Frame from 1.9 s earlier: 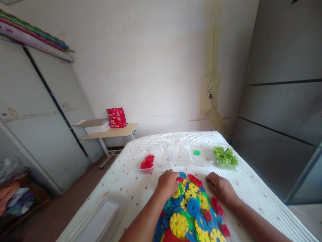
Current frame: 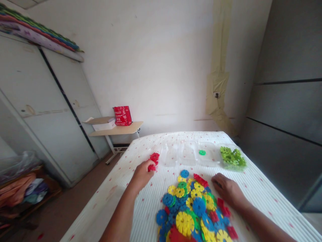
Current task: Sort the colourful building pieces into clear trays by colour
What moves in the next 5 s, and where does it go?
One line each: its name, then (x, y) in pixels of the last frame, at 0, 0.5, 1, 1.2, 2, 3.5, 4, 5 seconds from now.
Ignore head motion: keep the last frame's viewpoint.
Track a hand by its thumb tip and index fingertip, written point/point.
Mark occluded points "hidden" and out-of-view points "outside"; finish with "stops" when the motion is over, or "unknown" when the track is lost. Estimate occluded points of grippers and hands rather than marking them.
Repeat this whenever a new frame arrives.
small red building piece: (151, 167) (153, 156) hidden hidden hidden hidden hidden hidden
long red notched piece: (200, 179) (200, 179) (200, 179) (200, 179) (176, 165) hidden hidden hidden
small red block: (220, 203) (220, 203) (220, 203) (220, 203) hidden (222, 203) (221, 198) (217, 191)
left hand: (154, 170)/(156, 165) (158, 154)/(156, 150) (159, 187)/(166, 183) (160, 195)/(167, 192) (153, 188)/(157, 187) stops
right hand: (214, 182)/(213, 186) (214, 182)/(213, 186) (215, 182)/(213, 185) (213, 178)/(212, 180) (178, 167)/(179, 168) (229, 214)/(218, 207) (223, 204)/(216, 199) (207, 213)/(204, 217)

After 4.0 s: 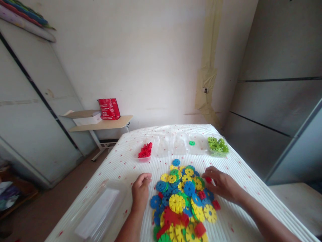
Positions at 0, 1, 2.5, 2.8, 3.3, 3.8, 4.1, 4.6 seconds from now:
small red block: (208, 179) (205, 174) (205, 174) (205, 174) (205, 174) (205, 174) (206, 173) (211, 181)
thin red building piece: hidden hidden (183, 191) (150, 159) hidden hidden hidden hidden
left hand: (148, 177)/(151, 176) (148, 178)/(151, 176) (179, 193)/(183, 192) (146, 164)/(148, 162) (140, 152)/(141, 150) (147, 185)/(150, 182) stops
right hand: (209, 184)/(204, 181) (196, 192)/(193, 196) (193, 194)/(189, 195) (200, 185)/(194, 181) (207, 175)/(203, 173) (211, 173)/(203, 169) (208, 174)/(201, 171) (213, 182)/(211, 183)

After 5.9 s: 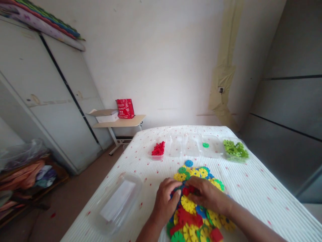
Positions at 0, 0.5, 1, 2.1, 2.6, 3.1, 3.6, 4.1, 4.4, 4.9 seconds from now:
small red block: (187, 191) (186, 189) (181, 189) (175, 179) hidden hidden hidden hidden hidden hidden
red square block: (234, 212) (234, 212) (234, 212) (234, 212) (234, 212) (234, 212) (234, 212) (236, 216) (237, 218) (168, 154)
left hand: (180, 192)/(183, 186) (184, 195)/(186, 184) (182, 193)/(186, 187) (175, 179)/(178, 180) (158, 140)/(154, 137) (159, 162)/(162, 160) (161, 188)/(167, 184) (160, 188)/(166, 185) (160, 188)/(166, 185) (156, 186)/(161, 182)
right hand: (191, 197)/(187, 192) (195, 190)/(189, 185) (191, 191)/(187, 192) (227, 174)/(225, 174) (222, 178)/(220, 180) (226, 178)/(222, 180) (222, 201)/(220, 206) (240, 215)/(238, 216) (240, 216)/(240, 222) (168, 157)/(168, 155)

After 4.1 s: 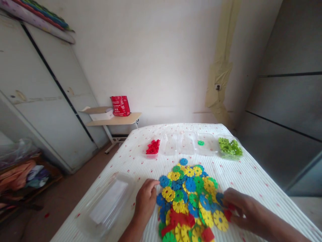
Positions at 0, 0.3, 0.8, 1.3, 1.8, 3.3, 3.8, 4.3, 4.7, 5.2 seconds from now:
red square block: (228, 214) (229, 216) (162, 154) hidden hidden hidden hidden hidden hidden hidden
short red stick piece: hidden hidden hidden hidden hidden (168, 195) (163, 186) (153, 177) (147, 175) (147, 176)
red square block: (208, 235) (208, 235) (208, 235) (208, 235) (208, 235) (208, 235) (208, 237) (193, 200) (156, 146) hidden
left hand: (153, 188)/(160, 184) (153, 188)/(160, 184) (149, 186)/(155, 182) (148, 186)/(154, 183) (151, 186)/(157, 183) (165, 196)/(169, 196) (160, 189)/(164, 188) (151, 182)/(153, 176) (145, 180)/(146, 174) (145, 180)/(146, 174)
right hand: (232, 213)/(230, 215) (232, 215)/(232, 220) (162, 156)/(161, 154) (150, 148)/(149, 143) (187, 187)/(180, 183) (208, 199)/(200, 195) outside/(200, 232) (188, 200)/(183, 198) (153, 151)/(151, 149) (165, 143)/(164, 138)

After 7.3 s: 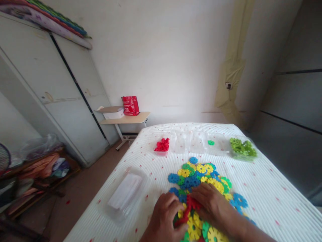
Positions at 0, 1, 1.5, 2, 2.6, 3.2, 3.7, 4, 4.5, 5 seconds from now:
flat red gear piece: (194, 202) (208, 178) (209, 175) (208, 176) (208, 177) (201, 171) (163, 139) (163, 142) hidden hidden
long red bar piece: (182, 219) (185, 201) (190, 204) (185, 197) (161, 143) hidden hidden hidden hidden hidden
small red connector piece: (201, 239) (201, 239) (201, 239) (201, 239) (201, 239) (201, 239) (201, 239) (201, 239) (201, 239) (193, 223)
left hand: (180, 223)/(183, 214) (177, 199)/(180, 195) (185, 204)/(192, 206) (180, 200)/(187, 200) (161, 145)/(162, 141) (161, 175)/(165, 175) (163, 178)/(168, 178) stops
right hand: (194, 205)/(193, 204) (210, 179)/(212, 183) (216, 174)/(213, 171) (216, 176)/(213, 175) (215, 177)/(213, 177) (208, 172)/(208, 174) (167, 136)/(168, 134) (173, 139)/(173, 138) (207, 241)/outside (197, 222)/(194, 223)

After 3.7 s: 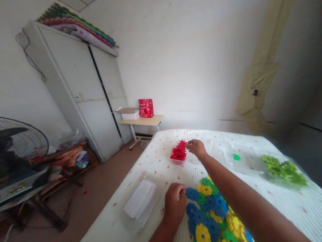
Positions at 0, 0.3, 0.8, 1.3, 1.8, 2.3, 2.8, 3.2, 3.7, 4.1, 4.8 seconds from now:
small red connector piece: outside outside outside outside (233, 192) (216, 181) (185, 151) hidden hidden hidden hidden
pile of colourful snowflake discs: (215, 218) (215, 218) (215, 218) (215, 218) (215, 218) (215, 218) (215, 218) (215, 218) (225, 222) (219, 215) (218, 199)
left hand: (181, 191)/(187, 192) (181, 191)/(187, 191) (183, 191)/(188, 191) (183, 191)/(188, 191) (183, 191)/(187, 191) (184, 191)/(189, 191) (182, 191)/(188, 191) (185, 193)/(189, 188) outside/(205, 217) outside/(213, 209) (199, 197)/(200, 185)
right hand: (187, 144)/(187, 141) (193, 148)/(193, 147) outside outside (232, 196)/(235, 199) (216, 186)/(219, 185) (185, 150)/(186, 147) (202, 159)/(201, 159) outside outside/(244, 215) (213, 203)/(207, 189)

